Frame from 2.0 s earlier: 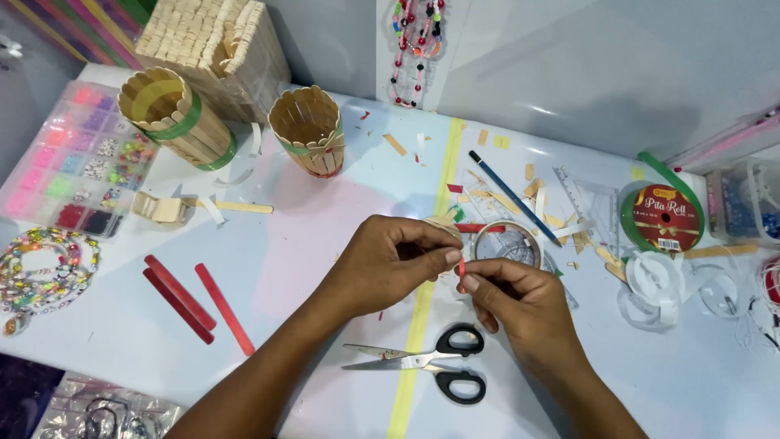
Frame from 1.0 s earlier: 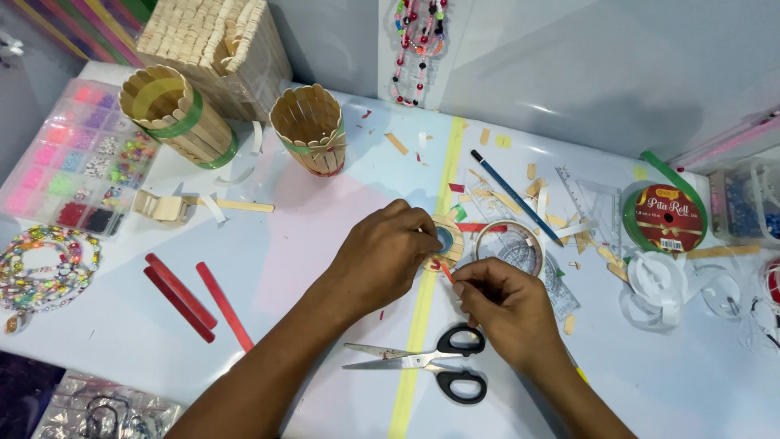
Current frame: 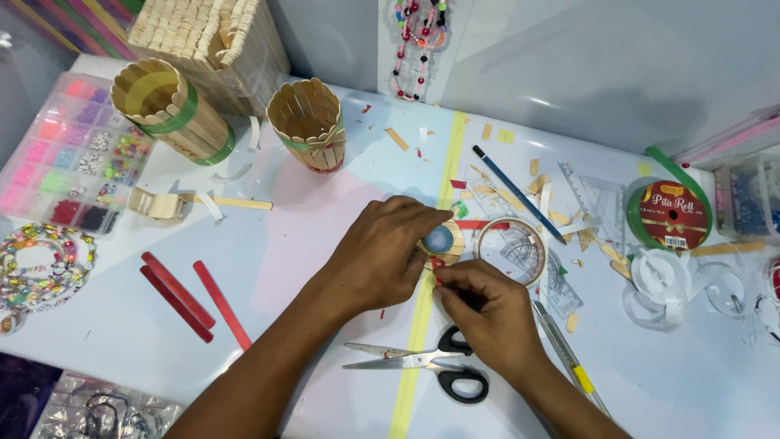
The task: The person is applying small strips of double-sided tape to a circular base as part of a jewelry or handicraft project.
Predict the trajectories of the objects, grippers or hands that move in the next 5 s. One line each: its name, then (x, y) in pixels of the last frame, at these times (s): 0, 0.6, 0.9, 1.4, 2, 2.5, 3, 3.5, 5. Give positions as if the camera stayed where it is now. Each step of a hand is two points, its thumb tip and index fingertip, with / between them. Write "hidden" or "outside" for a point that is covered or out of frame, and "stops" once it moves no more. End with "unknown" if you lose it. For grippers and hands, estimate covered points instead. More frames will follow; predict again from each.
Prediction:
left hand: (414, 253)/(449, 216) (419, 252)/(446, 218) (419, 254)/(445, 218) (425, 259)/(445, 216) (431, 263)/(446, 215) (434, 262)/(446, 213) (420, 257)/(445, 210) stops
right hand: (440, 291)/(433, 274) (435, 289)/(431, 273) (434, 289)/(429, 271) (435, 288)/(436, 269) (434, 287)/(435, 268) (454, 273)/(451, 257) (452, 266)/(443, 259) stops

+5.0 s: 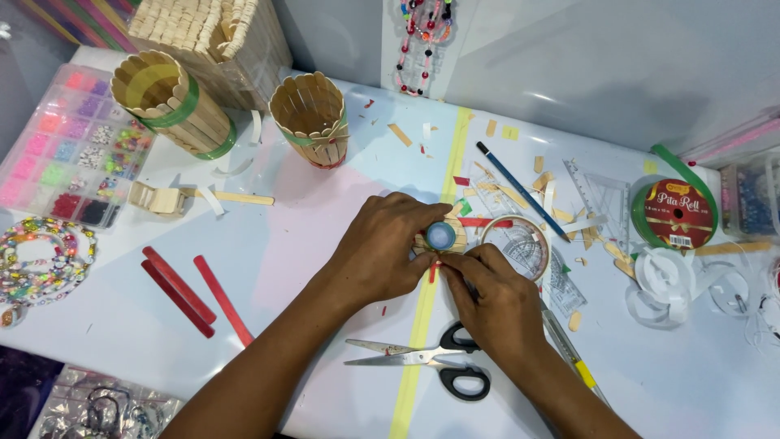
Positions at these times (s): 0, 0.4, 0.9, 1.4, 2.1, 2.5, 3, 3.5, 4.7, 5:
black-handled scissors: (428, 356) (428, 356) (428, 356) (428, 356) (428, 356) (428, 356) (428, 356) (428, 356) (473, 341) (510, 310)
small red stick piece: (433, 272) (433, 272) (433, 275) (434, 275) (448, 275) (450, 273) (460, 273) (460, 273) (441, 206) (450, 207)
left hand: (423, 256)/(449, 206) (423, 255)/(448, 206) (431, 260)/(446, 211) (431, 261)/(445, 209) (435, 257)/(439, 208) (426, 264)/(433, 194) (453, 267)/(451, 259) (445, 272)/(449, 276) (426, 206)/(428, 210) (435, 213)/(438, 216)
right hand: (449, 266)/(441, 260) (449, 266)/(443, 258) (445, 274)/(437, 263) (427, 283)/(445, 280) (447, 278)/(458, 277) (453, 274)/(461, 278) (464, 272)/(470, 274) (461, 272)/(469, 274) (495, 380)/(474, 341) (487, 348)/(481, 296)

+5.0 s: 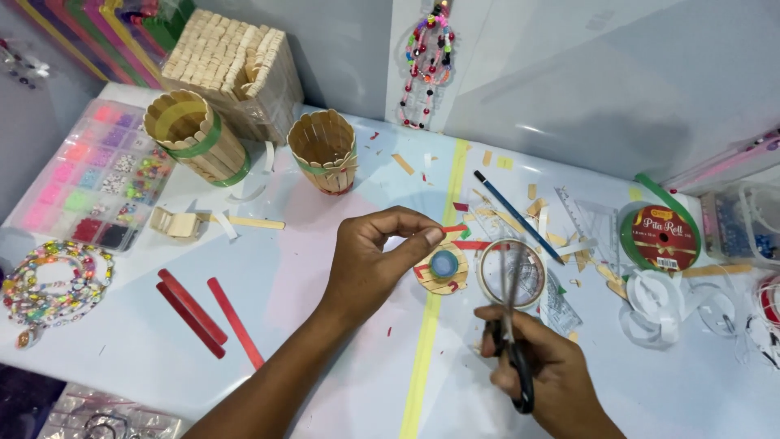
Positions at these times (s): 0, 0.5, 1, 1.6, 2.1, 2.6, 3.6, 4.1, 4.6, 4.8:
black-handled scissors: (509, 327) (470, 303) (470, 299) (471, 293) (503, 296) (517, 272) (527, 270) (546, 345) stops
small red stick piece: (452, 229) (461, 244) (462, 251) (462, 253) (456, 249) (454, 280) (449, 335) stops
left hand: (439, 234)/(441, 237) (451, 247)/(454, 245) (455, 258)/(456, 254) (458, 258)/(460, 258) (454, 254)/(456, 256) (435, 329)/(447, 340) (432, 241)/(425, 241) (386, 264)/(377, 273) (404, 287)/(422, 282) (431, 328)/(409, 327)
right hand: (489, 364)/(482, 314) (452, 335)/(445, 286) (452, 329)/(445, 282) (455, 328)/(454, 283) (484, 327)/(480, 282) (496, 312)/(521, 260) (528, 316)/(535, 254) (573, 377)/(543, 342) (577, 378)/(563, 358) (575, 387)/(562, 354)

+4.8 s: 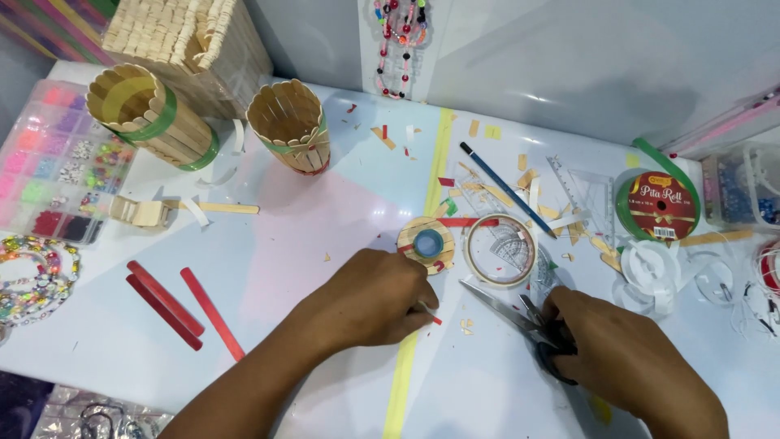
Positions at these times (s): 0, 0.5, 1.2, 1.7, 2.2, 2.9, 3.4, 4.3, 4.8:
black-handled scissors: (534, 329) (520, 313) (511, 325) stops
small red stick piece: (435, 320) (435, 325) (465, 314) (476, 296) (472, 299) (406, 229) hidden hidden (454, 276)
small red stick offcut: (385, 132) (385, 132) (385, 132) (385, 132) (385, 132) (385, 132) (400, 135) (434, 143) (480, 262)
left hand: (416, 312)/(392, 313) (415, 318)/(415, 329) (455, 312)/(456, 310) (452, 301)/(452, 301) (466, 295)/(461, 297) (395, 218)/(396, 215) (409, 237)/(409, 237) (413, 243)/(415, 242) (453, 270)/(451, 275)
right hand: (566, 367)/(554, 333) (537, 343)/(543, 315) (469, 326)/(467, 318) (489, 304)/(489, 310) (476, 307)/(476, 316) (446, 176)/(437, 173) (391, 132)/(380, 124) (445, 148)/(439, 136) (493, 267)/(481, 258)

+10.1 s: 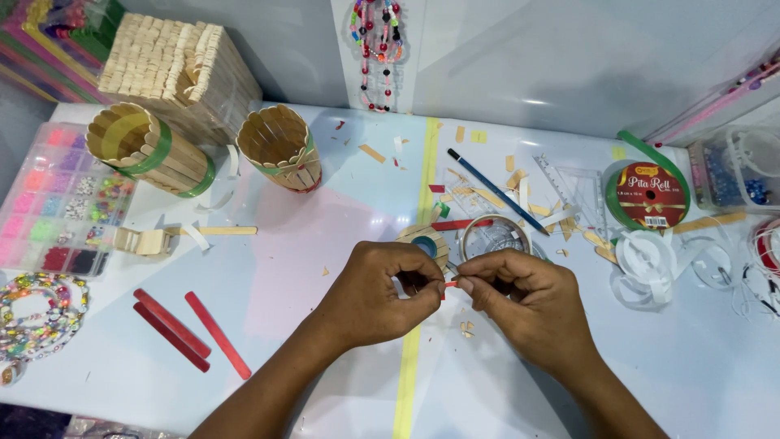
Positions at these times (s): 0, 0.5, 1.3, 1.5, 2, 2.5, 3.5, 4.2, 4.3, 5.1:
black-handled scissors: hidden hidden (518, 326) (518, 326) (518, 326) (504, 312) (498, 342) (475, 332) stops
small red stick piece: (442, 294) (439, 299) (421, 323) (421, 323) (421, 323) (421, 323) (421, 323) hidden hidden hidden
small red stick offcut: (451, 284) (456, 280) (468, 276) (466, 273) (455, 266) (440, 251) (449, 262) (466, 283) stops
left hand: (437, 290)/(441, 297) (434, 296)/(436, 305) (432, 303)/(429, 309) (446, 274)/(448, 274) (447, 270)/(447, 278) (427, 259)/(430, 264) (435, 268)/(438, 276) (449, 293)/(455, 297) (445, 292)/(450, 303) (455, 280)/(454, 291)
right hand: (462, 284)/(460, 273) (467, 283)/(468, 269) (479, 278)/(474, 261) (479, 274)/(479, 262) (501, 266)/(495, 252) (532, 350)/(515, 305) (490, 375)/(491, 327) (471, 358)/(464, 326) stops

